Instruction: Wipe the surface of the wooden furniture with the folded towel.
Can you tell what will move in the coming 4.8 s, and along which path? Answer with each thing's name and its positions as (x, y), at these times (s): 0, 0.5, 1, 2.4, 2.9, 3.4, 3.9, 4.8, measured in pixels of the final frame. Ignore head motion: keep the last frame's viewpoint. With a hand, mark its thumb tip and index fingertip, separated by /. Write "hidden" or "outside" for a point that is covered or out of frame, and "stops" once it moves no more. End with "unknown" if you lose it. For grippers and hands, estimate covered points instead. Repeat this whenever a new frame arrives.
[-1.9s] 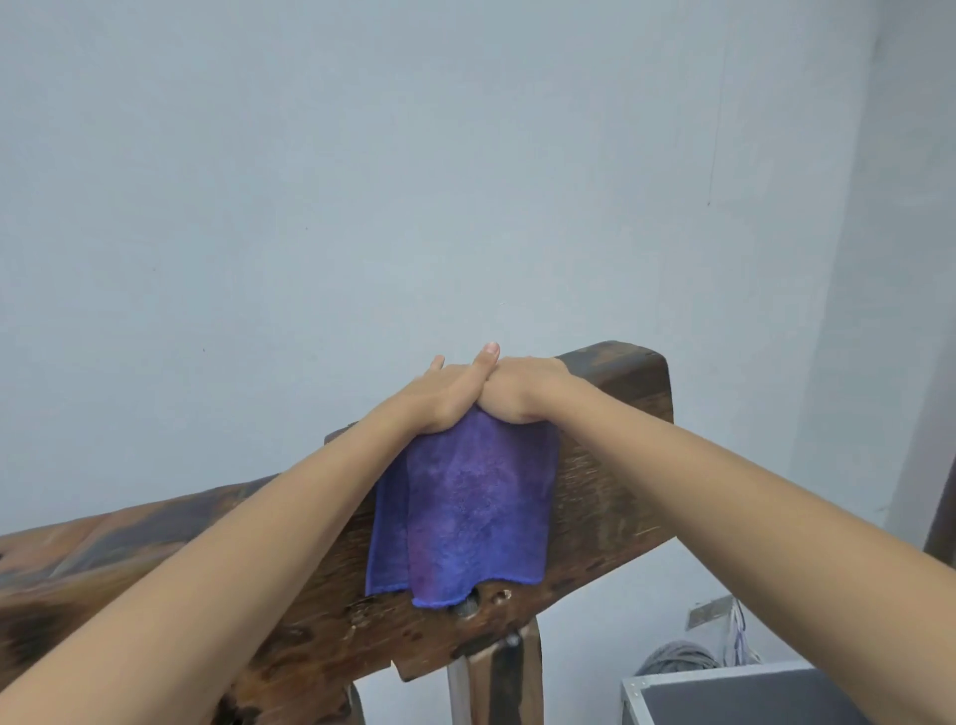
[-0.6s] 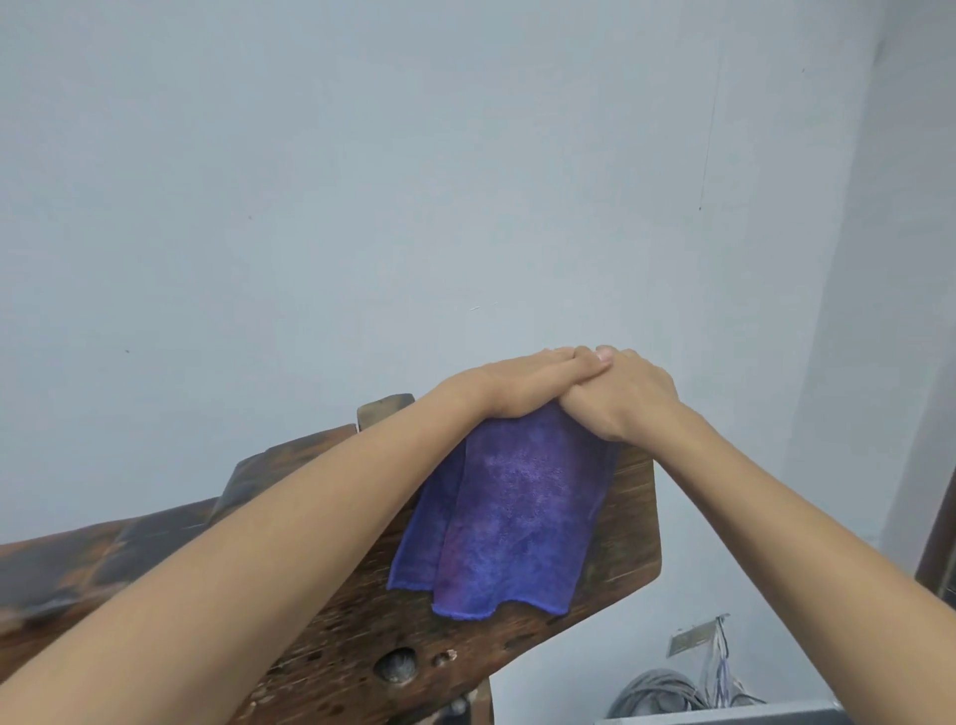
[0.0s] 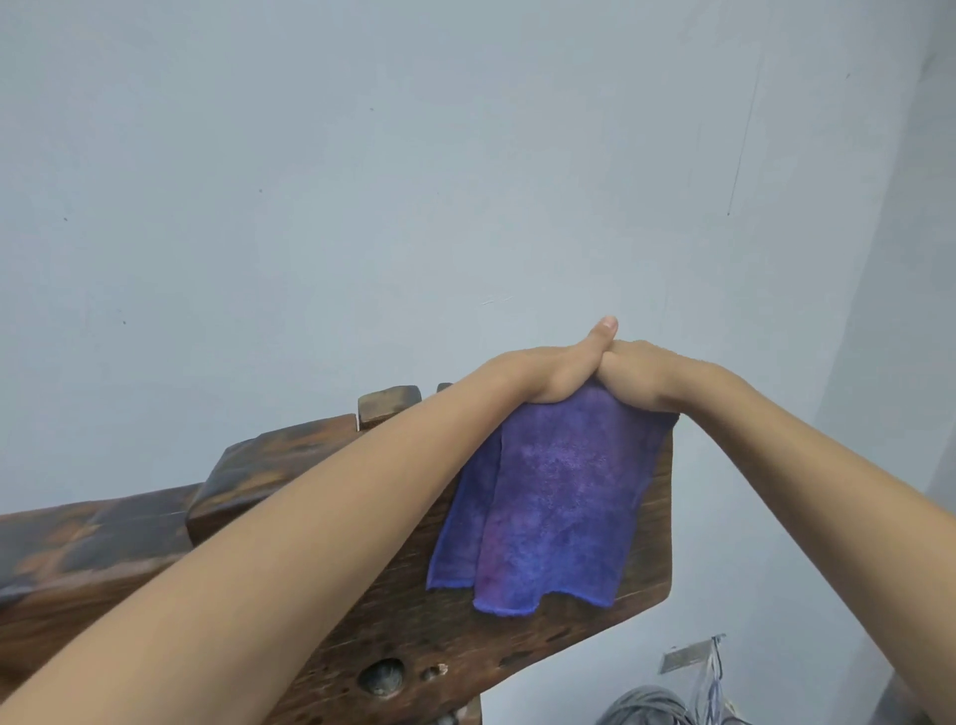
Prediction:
purple towel: (550, 490) (563, 476) (550, 503) (365, 546) (370, 581) (528, 538) (532, 501) (374, 561)
left hand: (612, 321)/(606, 358) (627, 331)/(616, 369) (603, 334)/(595, 347) (390, 366)/(402, 361) (470, 404)/(468, 396) (672, 361)/(636, 367) (558, 326)/(557, 353) (374, 375)/(394, 366)
right hand: (587, 356)/(570, 373) (624, 362)/(602, 374) (554, 364)/(539, 381) (356, 396)/(347, 384) (440, 425)/(428, 397) (598, 406)/(579, 377) (531, 362)/(528, 362) (348, 412)/(360, 369)

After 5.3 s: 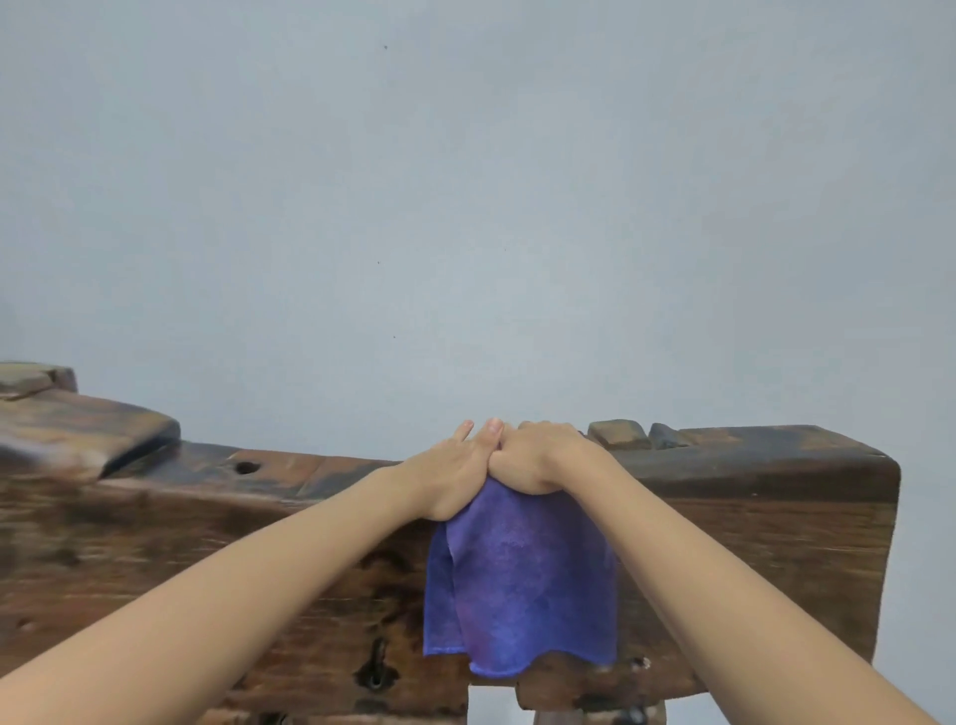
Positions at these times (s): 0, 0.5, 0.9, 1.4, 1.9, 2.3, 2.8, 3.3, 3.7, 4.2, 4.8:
purple towel: (523, 565) (473, 582) (419, 590) (354, 587) (258, 579) (244, 577) (169, 560) outside outside outside outside
left hand: (497, 424)/(504, 428) (451, 449)/(460, 445) (402, 449)/(416, 442) (325, 448)/(351, 443) (253, 441)/(276, 432) (230, 430)/(257, 434) (170, 368)/(200, 371) outside/(22, 339) outside outside outside
right hand: (493, 448)/(494, 435) (421, 475)/(429, 449) (401, 464)/(404, 457) (335, 455)/(346, 458) (241, 447)/(259, 458) (199, 446)/(202, 447) (151, 413)/(182, 394) outside/(37, 334) outside/(17, 321) outside outside

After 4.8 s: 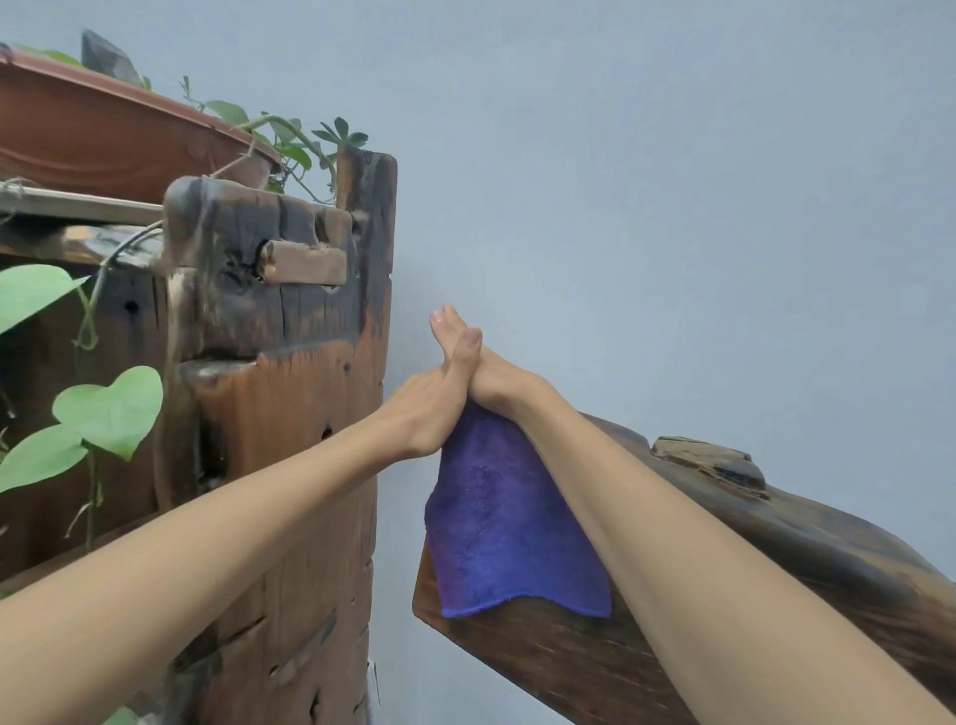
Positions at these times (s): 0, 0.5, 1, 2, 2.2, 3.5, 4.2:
purple towel: (503, 508) (562, 540) (644, 567) (798, 631) (838, 654) outside outside
left hand: (480, 329)/(482, 342) (581, 373)/(563, 391) (703, 424)/(645, 419) (901, 489)/(796, 462) outside/(839, 489) outside outside
right hand: (426, 322)/(441, 307) (522, 332)/(486, 387) (601, 371)/(568, 400) (754, 421)/(713, 412) (787, 456)/(757, 429) outside outside

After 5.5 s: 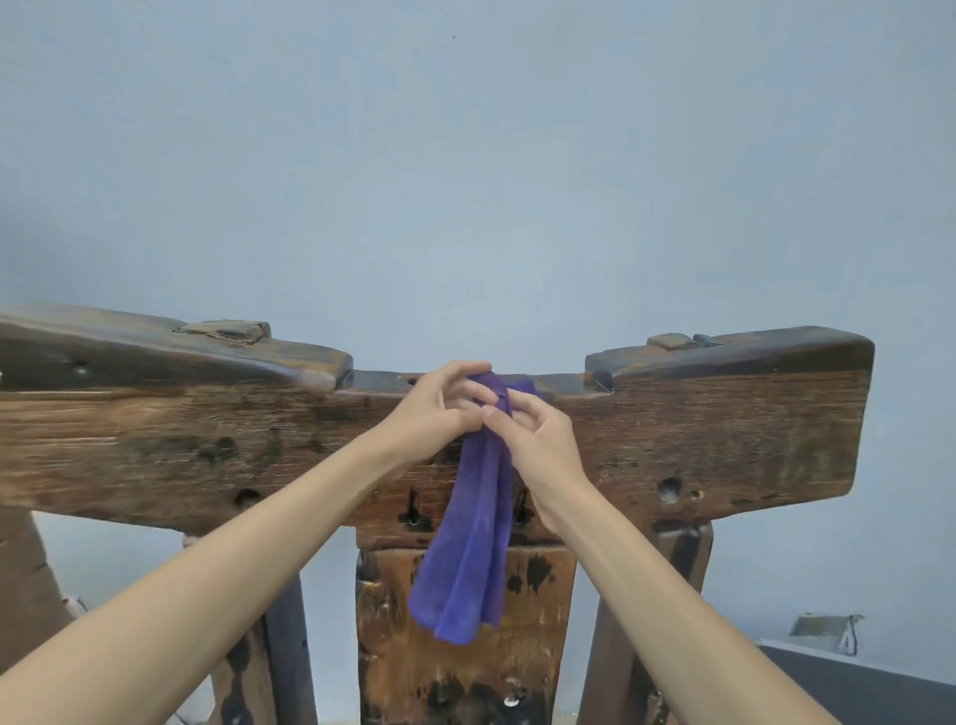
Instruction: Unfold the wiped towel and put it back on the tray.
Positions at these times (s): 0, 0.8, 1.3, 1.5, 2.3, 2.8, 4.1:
purple towel: (472, 516) (398, 715) (451, 664) (459, 618) (588, 719) outside hidden
left hand: (484, 416)/(490, 372) (406, 498)/(421, 505) (323, 462)/(339, 467) (300, 463)/(316, 459) (422, 486)/(436, 501) (722, 568)/(740, 594) unknown
right hand: (486, 412)/(486, 393) (464, 503)/(439, 514) (584, 483)/(576, 487) (658, 475)/(645, 486) (904, 615)/(880, 631) outside unknown

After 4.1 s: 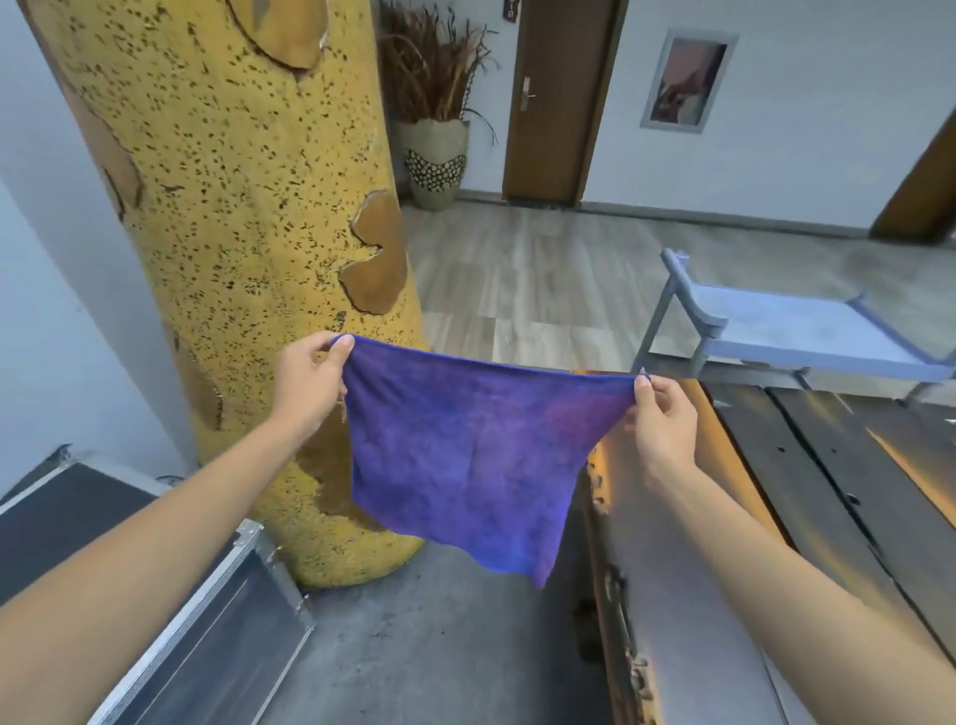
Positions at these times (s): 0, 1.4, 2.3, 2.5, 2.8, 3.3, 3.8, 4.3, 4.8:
purple towel: (475, 453) (548, 252) (604, 219) (630, 219) (667, 220) (721, 227) (764, 240) (777, 279) (778, 311)
left hand: (345, 339)/(354, 350) (497, 215)/(502, 215) (577, 195)/(580, 194) (603, 196)/(604, 199) (651, 198)/(654, 200) (740, 209)/(743, 213) (828, 229)/(826, 234) (865, 277)/(864, 285) (864, 330)/(857, 334)
right hand: (641, 382)/(632, 386) (621, 235)/(618, 239) (662, 218)/(659, 220) (680, 220)/(678, 224) (708, 225)/(706, 228) (736, 230)/(732, 231) (746, 240)/(743, 240) (741, 281)/(738, 282) (736, 316)/(737, 316)

